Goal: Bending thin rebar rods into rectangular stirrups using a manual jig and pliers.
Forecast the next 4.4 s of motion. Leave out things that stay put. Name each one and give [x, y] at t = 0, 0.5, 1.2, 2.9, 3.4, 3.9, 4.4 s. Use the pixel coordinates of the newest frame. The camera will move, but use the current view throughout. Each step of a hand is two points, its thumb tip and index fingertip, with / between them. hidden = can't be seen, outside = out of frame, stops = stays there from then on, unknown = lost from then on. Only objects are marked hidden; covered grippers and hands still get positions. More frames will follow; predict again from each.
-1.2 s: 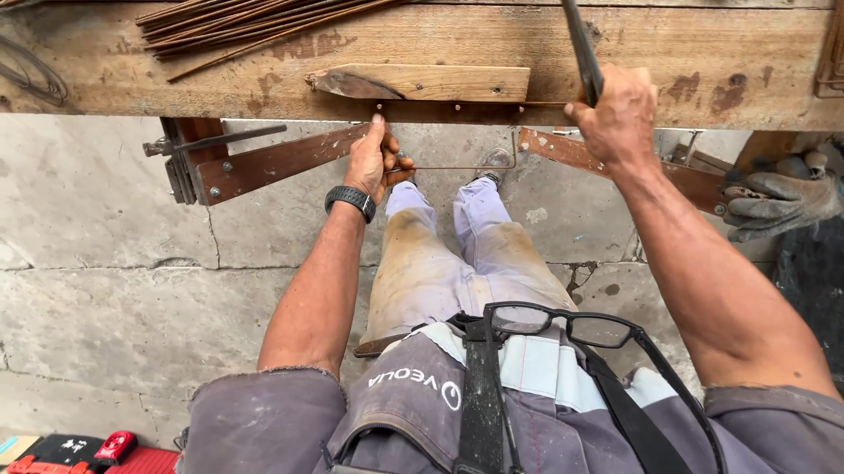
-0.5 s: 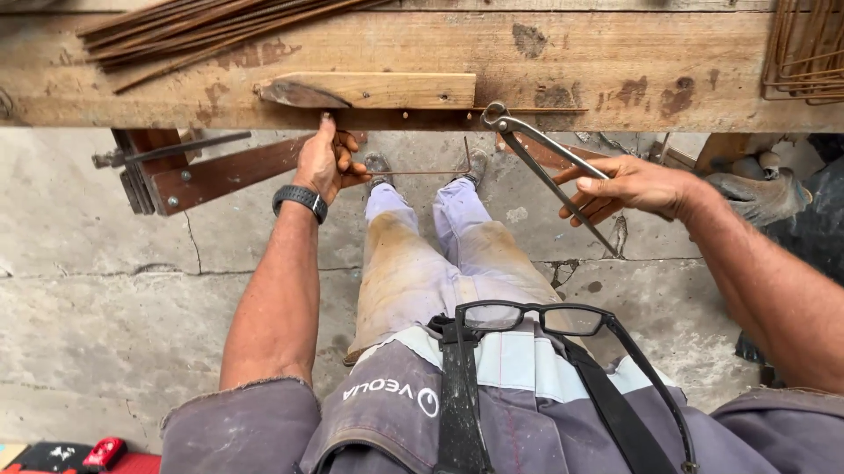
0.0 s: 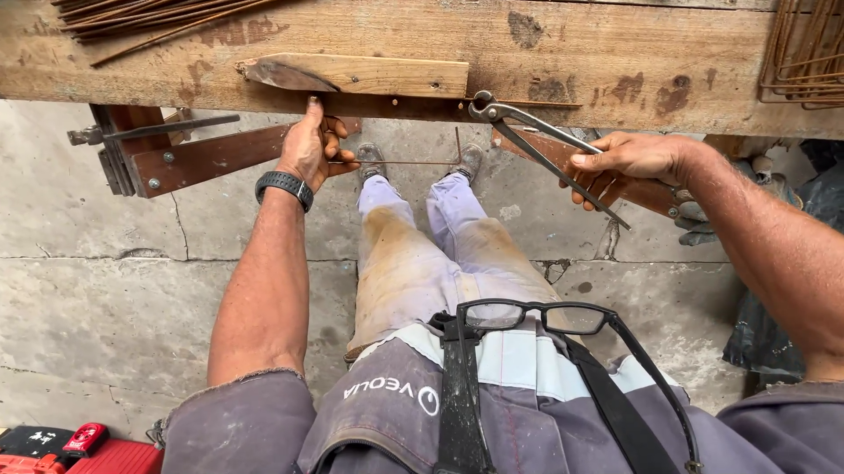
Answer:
metal pincer pliers: [541, 146] [537, 149] [449, 188] [578, 242] [571, 189] [562, 122] [550, 35]
thin bent rebar stirrup: [406, 132] [403, 133] [400, 132] [472, 190] [651, 335] [541, 248] [437, 168]
left hand: [311, 97]/[342, 132] [309, 99]/[342, 133] [308, 96]/[349, 127] [449, 168]/[462, 161] [686, 288]/[683, 296] [700, 291]/[726, 284] [414, 124]/[424, 139]
right hand: [574, 163]/[567, 186] [558, 193]/[576, 200] [411, 238]/[418, 235] [563, 248]/[560, 246] unknown

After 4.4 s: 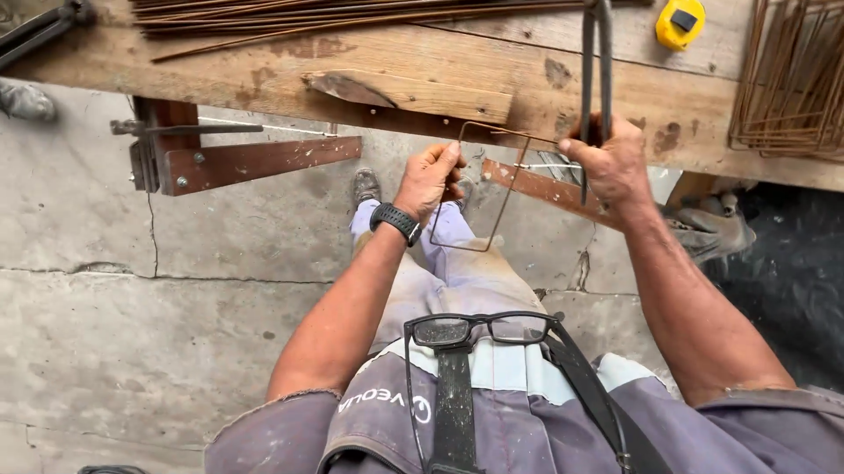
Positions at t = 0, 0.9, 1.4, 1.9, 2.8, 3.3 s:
metal pincer pliers: [596, 82] [546, 76] [576, 179] [566, 173] [449, 195] [524, 251]
thin bent rebar stirrup: [481, 184] [464, 185] [466, 180] [465, 180] [466, 199] [453, 182]
left hand: [460, 146]/[465, 160] [438, 133]/[444, 155] [438, 134]/[449, 145] [435, 134]/[444, 146] [455, 143]/[457, 160] [422, 234]/[420, 220]
right hand: [558, 145]/[570, 136] [529, 128]/[545, 120] [599, 198]/[578, 195] [594, 188]/[576, 194] [405, 218]/[411, 215] [510, 260]/[504, 258]

